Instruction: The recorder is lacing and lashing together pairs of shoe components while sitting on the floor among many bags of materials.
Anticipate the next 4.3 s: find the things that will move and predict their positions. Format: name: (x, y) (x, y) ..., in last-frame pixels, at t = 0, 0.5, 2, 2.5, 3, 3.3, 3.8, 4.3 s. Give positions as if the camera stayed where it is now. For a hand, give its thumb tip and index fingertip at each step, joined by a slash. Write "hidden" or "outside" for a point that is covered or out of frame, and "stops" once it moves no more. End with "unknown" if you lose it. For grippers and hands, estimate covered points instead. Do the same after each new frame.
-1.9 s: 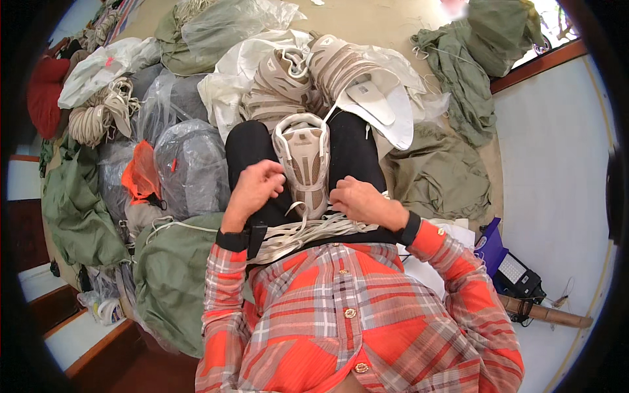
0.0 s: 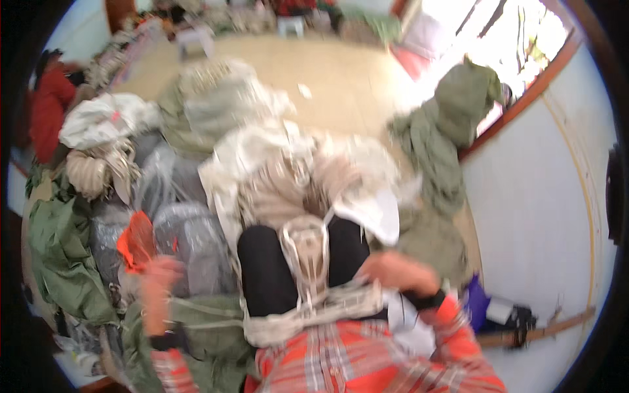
flat cream shoelace: (285, 312) (333, 283) (317, 289) (317, 283) (317, 281) (319, 281) (316, 281) (318, 274)
left hand: (171, 272)/(175, 264) (296, 288)/(298, 291) (313, 296)/(309, 296) (307, 286)/(305, 279) (312, 285)/(305, 274) (312, 284)/(307, 275) (312, 285)/(307, 273) (311, 276)/(314, 267)
right hand: (369, 281)/(362, 275) (391, 272)/(388, 271) (332, 278)/(331, 278) (329, 279)/(330, 277) (326, 276)/(325, 275) (330, 278)/(328, 274) (325, 278)/(322, 273) (321, 274)/(324, 269)

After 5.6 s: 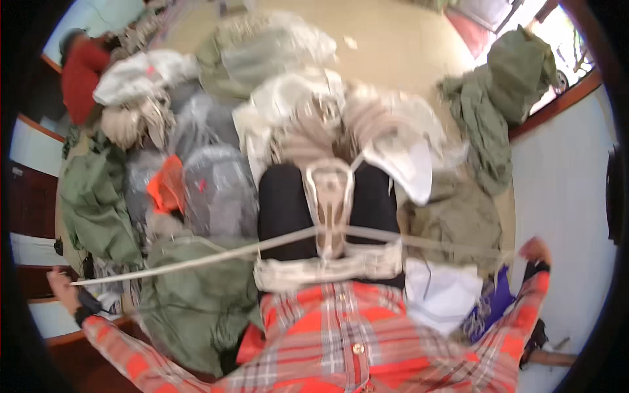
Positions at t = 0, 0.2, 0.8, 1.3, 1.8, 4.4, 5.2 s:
beige and white shoe upper: (330, 206) (330, 206) (311, 214) (324, 212) (324, 212) (324, 212) (313, 223)
flat cream shoelace: (329, 229) (308, 248) (344, 234) (336, 220) (326, 230) (311, 246) (316, 246)
left hand: (62, 277)/(59, 267) (150, 256)/(153, 248) (319, 218)/(320, 221) (275, 210)/(275, 209) (329, 214)/(331, 211) (156, 283)/(157, 285) (315, 239)/(319, 239)
right hand: (524, 255)/(525, 254) (445, 249)/(442, 241) (440, 222)/(435, 215) (486, 189)/(482, 185) (337, 209)/(332, 206) (539, 207)/(536, 199) (325, 244)/(328, 245)

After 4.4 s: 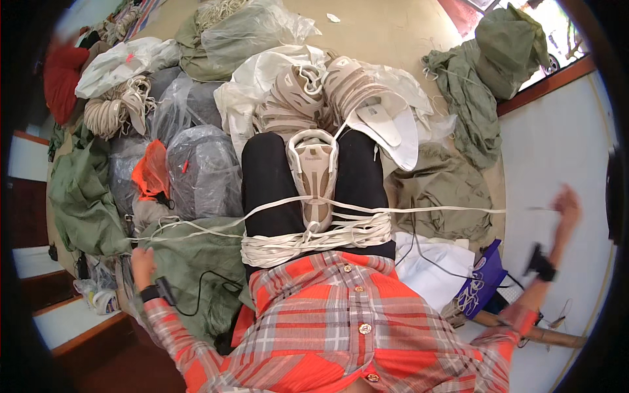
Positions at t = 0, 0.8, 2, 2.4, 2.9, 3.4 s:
flat cream shoelace: (316, 199) (322, 201) (325, 204) (305, 191) stops
left hand: (149, 244)/(150, 246) (320, 193)/(325, 194) (320, 192)/(318, 185) (298, 168)/(292, 166) (25, 158)/(27, 142) (207, 136)/(207, 126)
right hand: (563, 192)/(560, 183) (331, 200)/(335, 201) (333, 201)/(329, 202) (322, 203)/(329, 198) (345, 221)/(346, 214) (306, 149)/(305, 158)

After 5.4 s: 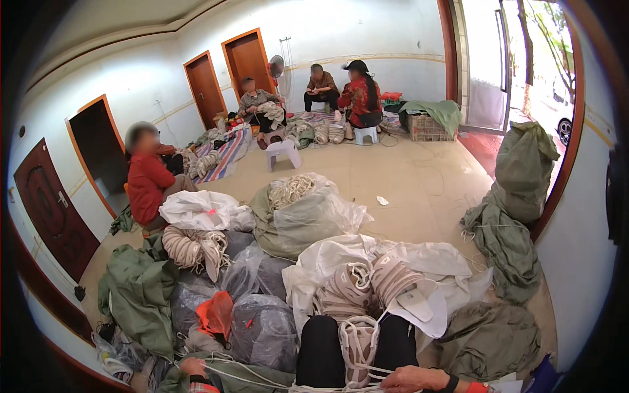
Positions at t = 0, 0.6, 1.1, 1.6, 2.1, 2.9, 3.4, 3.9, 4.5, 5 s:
flat cream shoelace: (344, 371) (348, 374) (353, 358) (350, 363) (353, 361) (353, 366) stops
left hand: (194, 357)/(196, 359) (250, 343)/(251, 343) (339, 357)/(336, 359) (344, 365)/(341, 367) (348, 365)/(345, 365) (347, 367)/(345, 367) (350, 367)/(347, 366) stops
right hand: (386, 392)/(390, 388) outside (362, 349)/(361, 350) (353, 364)/(350, 362) (355, 363)/(350, 359) (355, 364)/(352, 364) (358, 361)/(356, 363) (358, 363)/(358, 363) (354, 363)/(354, 364) (364, 364)/(367, 360)

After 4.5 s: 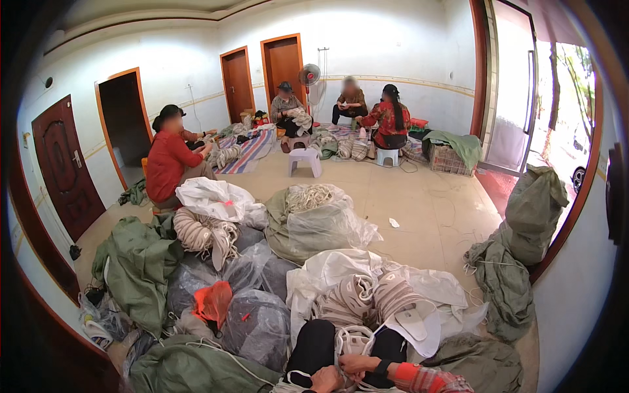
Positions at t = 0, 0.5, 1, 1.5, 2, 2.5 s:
flat cream shoelace: (344, 373) (341, 376) (345, 371) (307, 358) (311, 367) (363, 365)
left hand: (341, 369)/(336, 375) (336, 372)/(338, 376) (331, 371)/(333, 378) (239, 332)/(235, 318) (228, 349)/(231, 351) (331, 363)/(331, 360)
right hand: (342, 371)/(342, 372) (350, 374)/(353, 371) (357, 360)/(360, 355) (341, 354)/(341, 357) (354, 363)/(349, 368) (592, 252)/(588, 250)

